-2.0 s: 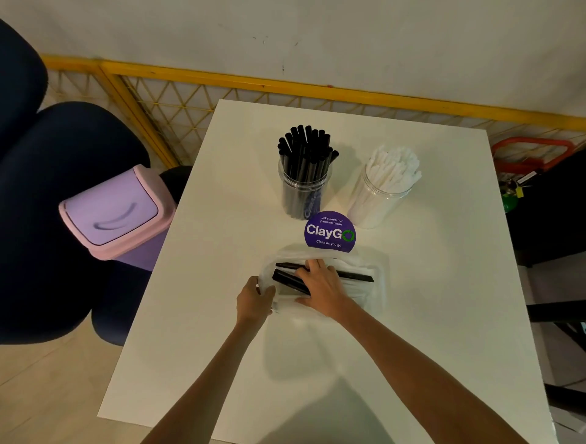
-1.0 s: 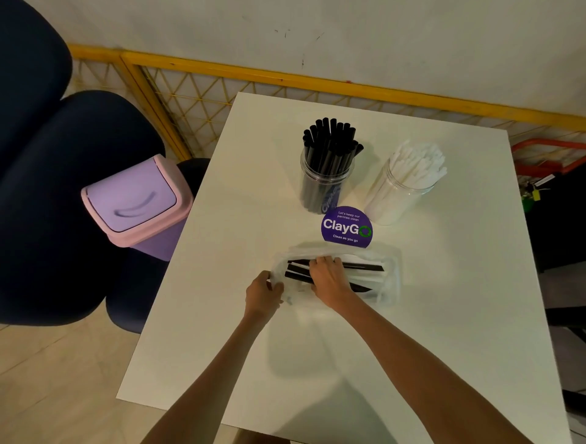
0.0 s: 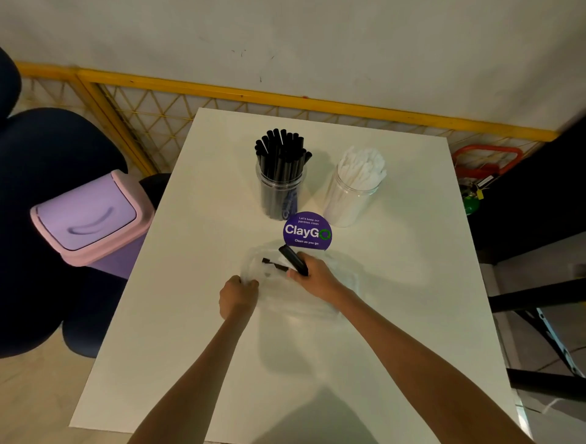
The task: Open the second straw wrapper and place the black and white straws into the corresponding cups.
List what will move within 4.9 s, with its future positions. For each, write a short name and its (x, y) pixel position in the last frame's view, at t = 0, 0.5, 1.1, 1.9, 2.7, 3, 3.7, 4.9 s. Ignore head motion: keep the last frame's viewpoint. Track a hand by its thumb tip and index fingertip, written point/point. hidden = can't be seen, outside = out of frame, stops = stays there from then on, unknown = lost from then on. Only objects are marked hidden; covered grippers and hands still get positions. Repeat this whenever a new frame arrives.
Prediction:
clear plastic straw wrapper: (300, 286) (298, 299) stops
bunch of black and white straws: (300, 265) (325, 257) (342, 232) (360, 204) (345, 210) (344, 199) (326, 196) (334, 193)
black straw: hidden hidden hidden hidden (337, 196) (328, 201) (261, 112) hidden
left hand: (251, 284)/(250, 290) (262, 251)/(257, 239) (310, 259)/(335, 268) (330, 238)/(343, 239) (339, 170)/(331, 172) (318, 157)/(319, 159) (256, 80)/(241, 27) (319, 151)/(314, 143)
right hand: (286, 270)/(290, 266) (306, 226)/(308, 231) (333, 196)/(331, 198) (337, 202)/(335, 205) (330, 203)/(329, 215) (335, 190)/(322, 209) (314, 185)/(303, 198) (321, 182)/(305, 181)

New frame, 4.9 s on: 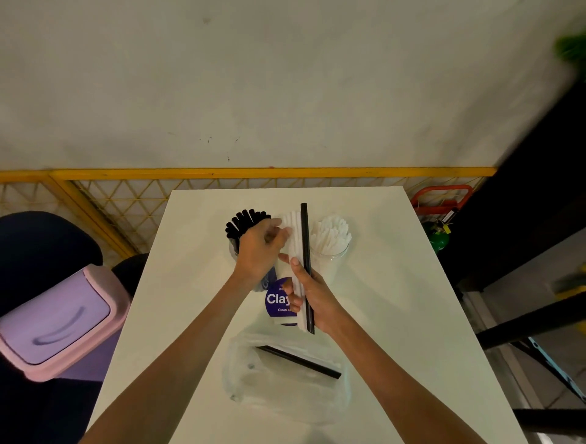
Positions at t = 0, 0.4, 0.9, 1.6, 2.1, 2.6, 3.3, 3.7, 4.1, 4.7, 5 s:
bunch of black and white straws: (304, 267) (322, 275) (359, 275) (379, 270) (373, 269) (371, 268) (366, 268) (361, 271) (369, 270) (378, 264) (372, 260)
few white straws: (287, 245) (302, 254) (316, 237) (320, 204) (330, 230) hidden hidden hidden hidden hidden hidden
few white straws: hidden hidden hidden hidden hidden hidden (355, 252) (343, 259) (330, 226) (327, 203) (333, 220)
left hand: (285, 229)/(279, 221) (308, 244)/(308, 248) (311, 209)/(308, 203) (321, 182)/(308, 169) (332, 222)/(333, 196) (344, 248)/(331, 225) (354, 236)/(355, 242) (346, 241)/(344, 242) (323, 198)/(319, 195) (326, 186)/(318, 149) (333, 211)/(333, 189)
right hand: (290, 259)/(275, 259) (307, 267)/(294, 270) (342, 267)/(329, 273) (363, 261)/(353, 267) (357, 261)/(347, 267) (358, 256)/(345, 264) (354, 256)/(336, 261) (347, 259)/(326, 267) (354, 259)/(338, 266) (364, 254)/(349, 257) (359, 248)/(341, 254)

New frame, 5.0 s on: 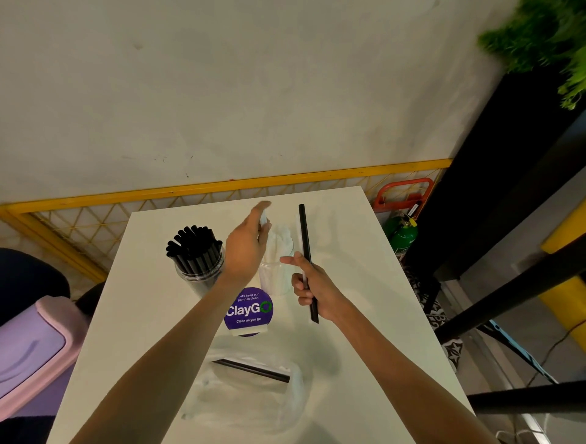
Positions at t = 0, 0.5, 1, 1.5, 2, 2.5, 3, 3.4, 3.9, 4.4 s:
bunch of black and white straws: (308, 264) (305, 262) (299, 262) (297, 260) (310, 262) (311, 261) (307, 260) (308, 262) (297, 263) (214, 257)
white straw: hidden hidden (291, 252) (279, 240) (248, 199) (252, 205) (259, 217) hidden hidden hidden
left hand: (266, 220)/(264, 199) (270, 260)/(271, 246) (273, 228)/(272, 217) (270, 218)/(271, 215) (239, 176)/(222, 150) (246, 180)/(231, 154) (258, 199)/(249, 170) (274, 247)/(274, 237) (277, 250)/(272, 230) (203, 225)/(177, 203)
right hand: (293, 254)/(279, 260) (295, 251)/(276, 259) (288, 250)/(272, 260) (285, 251)/(268, 263) (309, 246)/(281, 262) (309, 246)/(284, 261) (306, 245)/(281, 260) (306, 248)/(291, 263) (296, 249)/(279, 264) (231, 265)/(216, 284)

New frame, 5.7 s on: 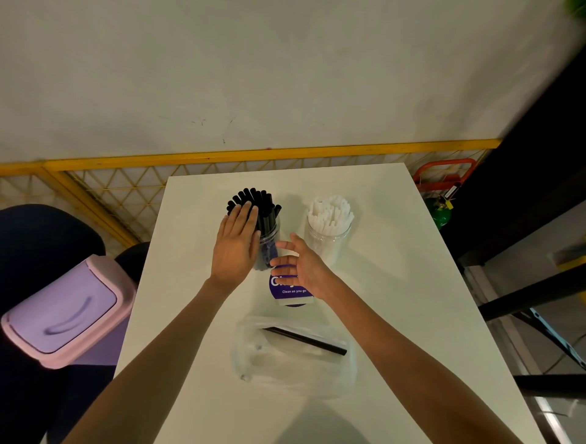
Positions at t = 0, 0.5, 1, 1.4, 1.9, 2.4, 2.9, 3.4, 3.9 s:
clear plastic straw wrapper: (293, 357) (293, 357) (293, 357) (299, 336) (297, 327) (300, 325) (303, 335) (304, 345) (304, 345)
bunch of black and white straws: (306, 340) (306, 340) (306, 340) (306, 340) (300, 321) (304, 321) (312, 303) (326, 292) (339, 276)
left hand: (256, 228)/(253, 210) (265, 232)/(255, 208) (252, 308)/(241, 291) (250, 316)/(247, 312) (249, 317)/(249, 317) (246, 314)/(245, 312) (258, 326)/(250, 314) (322, 307)/(338, 323) (348, 299)/(354, 318)
right hand: (290, 234)/(273, 246) (298, 243)/(285, 253) (287, 330)/(287, 336) (295, 317)/(291, 305) (282, 324)/(280, 307) (291, 321)/(290, 304) (300, 298)/(297, 303) (310, 269)/(309, 262) (321, 258)/(314, 264)

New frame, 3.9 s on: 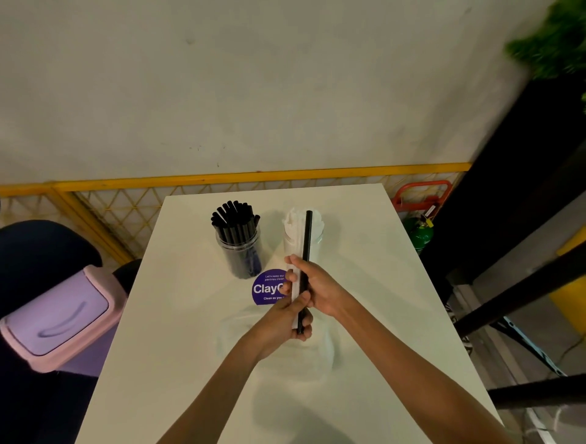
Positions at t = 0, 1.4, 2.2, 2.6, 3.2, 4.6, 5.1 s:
bunch of black and white straws: (302, 271) (354, 254) (353, 242) (348, 243) (331, 243) (347, 248) (345, 244)
few white straws: (296, 271) (285, 196) (307, 220) hidden hidden hidden hidden
few white straws: hidden (340, 256) (335, 244) (332, 245) (316, 247) (300, 204) hidden
left hand: (310, 292)/(316, 308) (278, 173)/(271, 168) (305, 213)/(306, 197) (311, 236)/(304, 224) (316, 222)/(308, 230) (302, 189)/(297, 158) (305, 234)/(309, 218)
right hand: (288, 257)/(283, 262) (331, 246)/(320, 249) (327, 240)/(316, 241) (324, 236)/(308, 239) (308, 236)/(292, 242) (339, 236)/(322, 250) (336, 234)/(323, 246)

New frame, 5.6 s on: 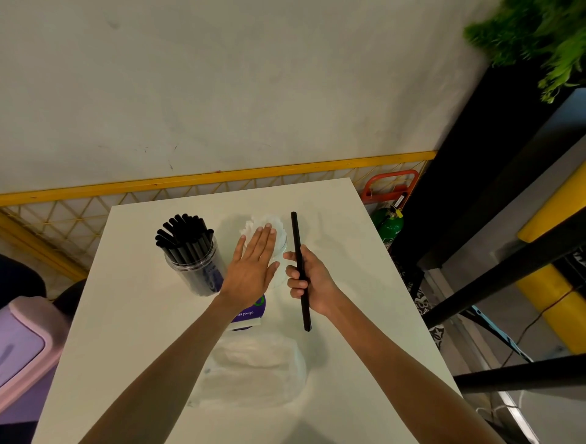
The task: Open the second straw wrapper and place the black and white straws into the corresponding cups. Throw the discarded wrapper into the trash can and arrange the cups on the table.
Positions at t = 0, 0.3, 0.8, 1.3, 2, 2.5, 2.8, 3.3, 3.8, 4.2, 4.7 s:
bunch of black and white straws: (300, 271) (291, 270) (233, 286) (114, 199) (116, 189) (161, 222) hidden hidden hidden hidden hidden
left hand: (275, 257)/(268, 231) (263, 241)/(253, 211) (209, 240)/(215, 228) (74, 160)/(17, 121) (94, 157)/(67, 122) (158, 211)/(149, 190) (177, 244)/(183, 234) (194, 234)/(186, 216) (197, 235)/(186, 212) (182, 329)/(172, 318) (234, 351)/(220, 341)
right hand: (301, 246)/(285, 259) (291, 245)/(273, 258) (224, 262)/(213, 282) (195, 265)/(182, 286) (205, 263)/(190, 281) (214, 260)/(200, 277) (212, 260)/(199, 275) (219, 262)/(206, 274) (243, 267)/(233, 277) (301, 314)/(302, 313) (285, 321)/(261, 337)

